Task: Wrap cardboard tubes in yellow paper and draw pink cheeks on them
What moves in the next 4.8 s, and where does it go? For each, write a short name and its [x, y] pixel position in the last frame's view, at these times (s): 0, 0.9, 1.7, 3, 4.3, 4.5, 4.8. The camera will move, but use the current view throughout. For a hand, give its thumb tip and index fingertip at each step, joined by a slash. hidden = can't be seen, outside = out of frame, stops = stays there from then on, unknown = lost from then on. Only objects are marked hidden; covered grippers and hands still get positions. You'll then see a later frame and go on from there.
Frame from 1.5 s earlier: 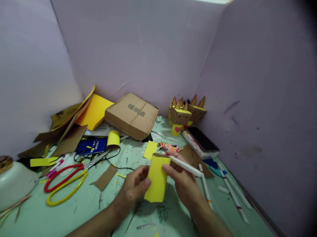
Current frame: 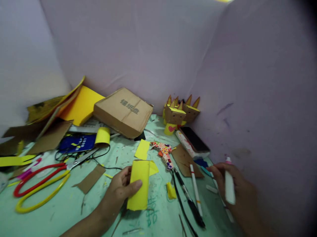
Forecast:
white marker with pink tip: [229, 186] [161, 177] [178, 175] [181, 170] [186, 172] stops
left hand: [144, 179]/[141, 168] [150, 194]/[151, 177] [150, 186]/[151, 178] [154, 188]/[152, 179] stops
right hand: [208, 167]/[209, 168] [144, 174]/[156, 166] [157, 167]/[157, 168] [162, 162]/[160, 170] stops

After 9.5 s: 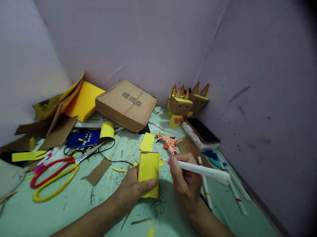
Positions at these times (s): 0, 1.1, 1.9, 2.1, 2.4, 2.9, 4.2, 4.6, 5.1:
white marker with pink tip: [197, 169] [191, 166] [191, 165] [193, 165] [192, 164] [194, 165] [190, 168] [186, 166] [195, 168]

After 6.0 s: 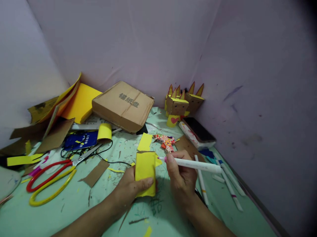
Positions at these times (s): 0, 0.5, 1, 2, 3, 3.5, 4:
white marker with pink tip: [191, 164] [192, 165] [192, 164] [186, 164] [184, 164] stops
right hand: [169, 157]/[169, 163] [168, 157]/[167, 163] [169, 156]/[167, 162] [165, 156]/[164, 162] [163, 157]/[161, 162] stops

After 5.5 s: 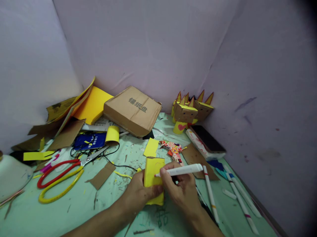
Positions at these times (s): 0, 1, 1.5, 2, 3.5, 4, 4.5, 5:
yellow paper-wrapped cardboard tube: [154, 181] [154, 181] [150, 170] [151, 172] [150, 171] [152, 172] [150, 169] [151, 171]
white marker with pink tip: [180, 171] [193, 171] [191, 171] [187, 175] [185, 169] [191, 173] [193, 168] [189, 173]
left hand: [170, 184]/[167, 171] [165, 189]/[164, 178] [157, 194]/[162, 171] [159, 194]/[163, 172] [151, 169]/[157, 169] [152, 169]/[159, 172] [146, 160]/[159, 166] [150, 165]/[157, 166]
right hand: [162, 169]/[161, 176] [170, 164]/[169, 168] [168, 167]/[167, 170] [165, 171]/[165, 175] [165, 167]/[165, 175] [170, 166]/[168, 171] [174, 160]/[168, 157] [170, 166]/[166, 172]

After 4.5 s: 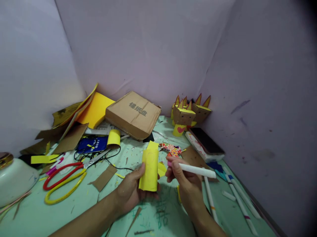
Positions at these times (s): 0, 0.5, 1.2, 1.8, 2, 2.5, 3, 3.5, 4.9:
white marker with pink tip: [190, 169] [187, 174] [183, 174] [182, 173] [183, 173] [180, 174] [193, 168] [184, 172] [190, 175]
left hand: [146, 162]/[158, 168] [150, 167]/[157, 168] [150, 166]/[157, 167] [148, 165]/[156, 166] [148, 165]/[156, 166] [149, 164]/[156, 166] [149, 166]/[154, 167] [149, 167]/[155, 167] [152, 176]/[156, 166]
right hand: [172, 162]/[167, 159] [168, 168]/[165, 173] [165, 169]/[162, 174] [165, 168]/[163, 177] [165, 168]/[162, 176] [162, 171]/[160, 179] [176, 158]/[171, 164] [167, 164]/[163, 163] [174, 162]/[171, 156]

